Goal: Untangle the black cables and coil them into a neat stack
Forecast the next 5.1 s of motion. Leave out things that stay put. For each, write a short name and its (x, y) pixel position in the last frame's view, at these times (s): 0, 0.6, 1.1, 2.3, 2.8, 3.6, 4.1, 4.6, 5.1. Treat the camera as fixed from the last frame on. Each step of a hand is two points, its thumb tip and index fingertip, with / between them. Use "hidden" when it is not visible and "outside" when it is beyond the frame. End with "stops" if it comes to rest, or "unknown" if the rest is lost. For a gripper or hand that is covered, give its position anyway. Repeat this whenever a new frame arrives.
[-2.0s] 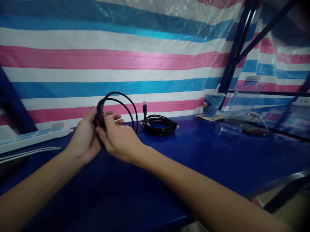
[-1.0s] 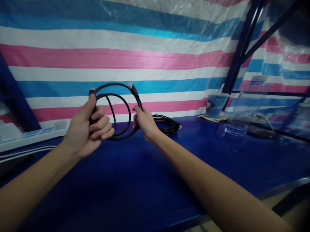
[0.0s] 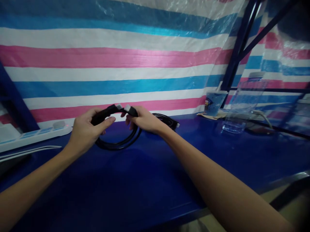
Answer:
black HDMI cable: (118, 127) (125, 133) (126, 134) (125, 129) (124, 131) (127, 132) (129, 130) stops
left hand: (116, 119)/(109, 117) (121, 126)/(110, 138) (122, 128)/(107, 145) (114, 118)/(105, 138) (112, 115)/(106, 134) (119, 122)/(102, 136) (126, 127)/(105, 137) stops
right hand: (130, 120)/(124, 119) (132, 123)/(128, 124) (135, 126)/(129, 129) (135, 124)/(134, 126) (134, 125)/(127, 109) (132, 123)/(148, 132) (134, 123)/(147, 127) stops

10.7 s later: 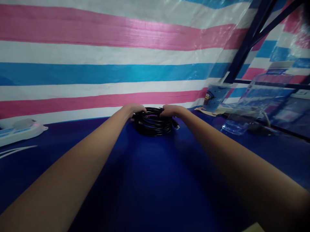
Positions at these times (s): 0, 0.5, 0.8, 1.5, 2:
black HDMI cable: (153, 117) (150, 119) (148, 122) stops
right hand: (161, 117)/(161, 117) (144, 108)/(145, 105) (87, 137)/(95, 147) (97, 151)/(104, 149) (98, 154)/(104, 151)

